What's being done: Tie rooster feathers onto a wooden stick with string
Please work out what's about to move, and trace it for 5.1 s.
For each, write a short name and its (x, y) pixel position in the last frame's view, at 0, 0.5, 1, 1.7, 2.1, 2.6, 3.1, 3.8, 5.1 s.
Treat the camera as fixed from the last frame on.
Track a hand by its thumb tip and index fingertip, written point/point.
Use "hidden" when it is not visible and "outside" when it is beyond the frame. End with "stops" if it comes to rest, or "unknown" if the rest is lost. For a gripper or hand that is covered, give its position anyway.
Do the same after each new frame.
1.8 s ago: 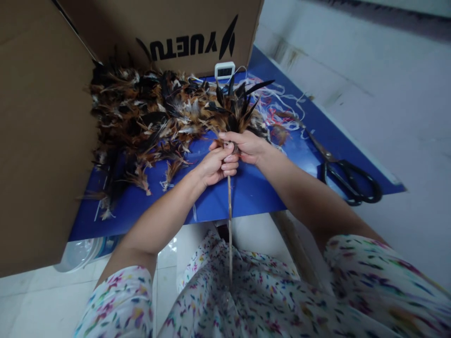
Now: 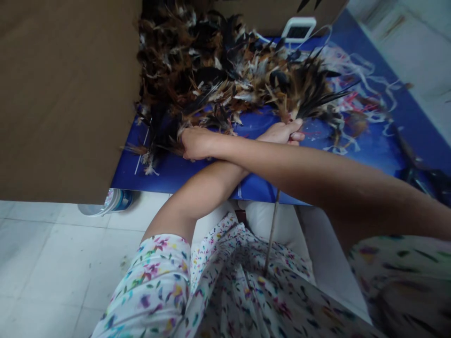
wooden stick with feather bundle: (285, 155) (282, 164) (286, 161) (286, 160) (288, 160) (289, 160) (284, 158) (281, 162) (286, 158)
brown and black feather tuft: (176, 146) (227, 53) (316, 87) hidden hidden hidden hidden hidden hidden
left hand: (302, 121)/(292, 129) (300, 124)/(295, 126) (305, 124)/(310, 126) (304, 122)/(315, 129) (308, 115)/(312, 125) (322, 103)/(312, 124) (317, 109)/(309, 124) (311, 120)/(307, 128) (303, 110)/(311, 126)
right hand: (190, 159)/(190, 153) (248, 108)/(267, 101) (316, 104)/(327, 112) (301, 113)/(315, 118) (301, 114)/(315, 117) (300, 118)/(315, 116) (313, 98)/(315, 118) (280, 106)/(289, 107) (291, 100)/(296, 109)

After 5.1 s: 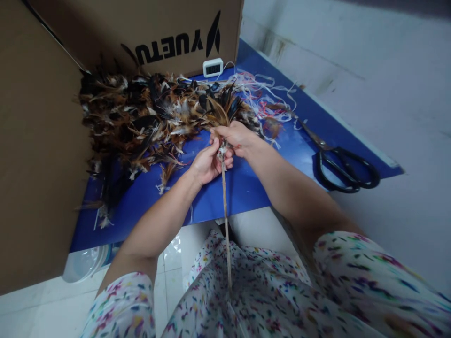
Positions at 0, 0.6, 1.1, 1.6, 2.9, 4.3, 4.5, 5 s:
brown and black feather tuft: hidden hidden hidden hidden hidden (139, 157) (134, 144) (206, 129)
left hand: (220, 136)/(228, 147) (225, 136)/(225, 151) (224, 143)/(231, 147) (226, 139)/(229, 147) (228, 139)/(221, 149) (221, 147)/(212, 148) stops
right hand: (210, 130)/(214, 137) (209, 134)/(216, 137) (209, 134)/(215, 142) (208, 135)/(217, 139) (206, 135)/(214, 140) (154, 162)/(149, 159) (157, 144)/(152, 138) (217, 141)/(213, 145)

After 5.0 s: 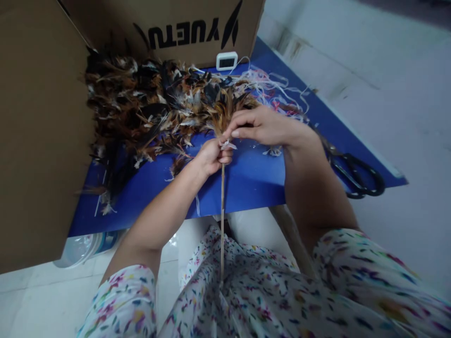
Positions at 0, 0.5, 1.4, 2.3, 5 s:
left hand: (230, 139)/(225, 141) (230, 140)/(228, 142) (233, 124)/(231, 141) (223, 119)/(221, 133) (234, 145)/(224, 147)
right hand: (230, 135)/(227, 138) (233, 134)/(225, 140) (232, 135)/(225, 126) (257, 81)/(255, 97) (186, 158)/(187, 156)

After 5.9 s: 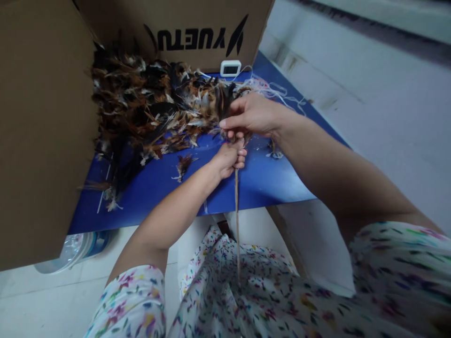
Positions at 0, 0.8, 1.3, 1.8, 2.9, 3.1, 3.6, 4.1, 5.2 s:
brown and black feather tuft: (222, 103) (235, 111) (239, 112) hidden hidden hidden hidden hidden hidden
left hand: (245, 138)/(242, 145) (254, 143)/(243, 145) (261, 147)/(246, 145) (250, 144)/(246, 144) (240, 141)/(236, 141) (240, 141)/(235, 142) (239, 134)/(238, 140) (247, 137)/(242, 140) (248, 138)/(241, 141)
right hand: (215, 128)/(225, 128) (225, 139)/(239, 139) (230, 141)/(243, 139) (227, 144)/(243, 139) (217, 133)/(226, 139) (215, 130)/(225, 136) (223, 128)/(229, 135) (225, 130)/(231, 137) (225, 131)/(233, 140)

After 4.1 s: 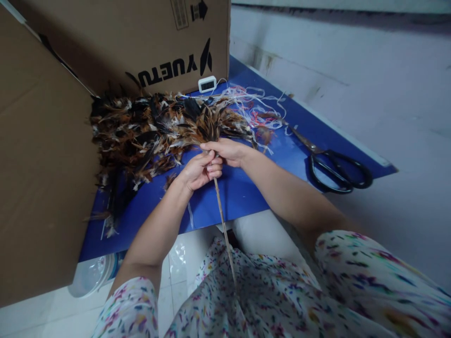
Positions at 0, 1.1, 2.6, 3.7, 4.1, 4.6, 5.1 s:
wooden stick with feather bundle: (216, 183) (214, 185) (167, 162) (186, 167) (191, 158) (195, 162) (200, 172)
left hand: (219, 151)/(213, 156) (219, 153)/(213, 157) (151, 135)/(150, 136) (178, 135)/(177, 138) (188, 127)/(187, 129) (201, 130)/(198, 133) (204, 143)/(202, 146)
right hand: (200, 148)/(205, 154) (200, 149)/(207, 156) (165, 111)/(160, 113) (251, 138)/(243, 136) (280, 125)/(272, 126) (262, 106)/(254, 107) (235, 107)/(233, 107)

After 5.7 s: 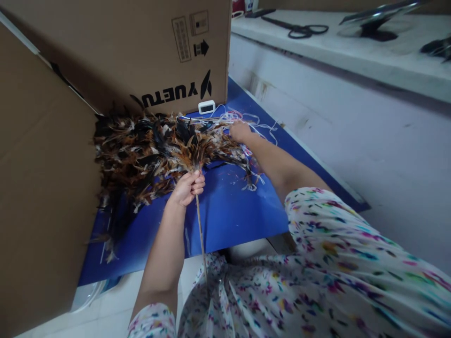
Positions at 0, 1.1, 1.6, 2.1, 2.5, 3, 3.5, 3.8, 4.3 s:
piece of white string: hidden hidden hidden hidden (244, 132) (261, 137) (248, 165) (217, 178) (214, 175)
tangle of white and pink strings: (240, 122) (249, 137) (249, 139) (244, 135) (247, 148) (245, 144) stops
right hand: (231, 135)/(230, 131) (261, 137)/(263, 130) (260, 154)/(253, 155) (238, 153)/(235, 155) (242, 131)/(247, 133) (260, 136)/(261, 134) (243, 158)/(244, 159) (225, 175)/(222, 178) (219, 172)/(219, 173)

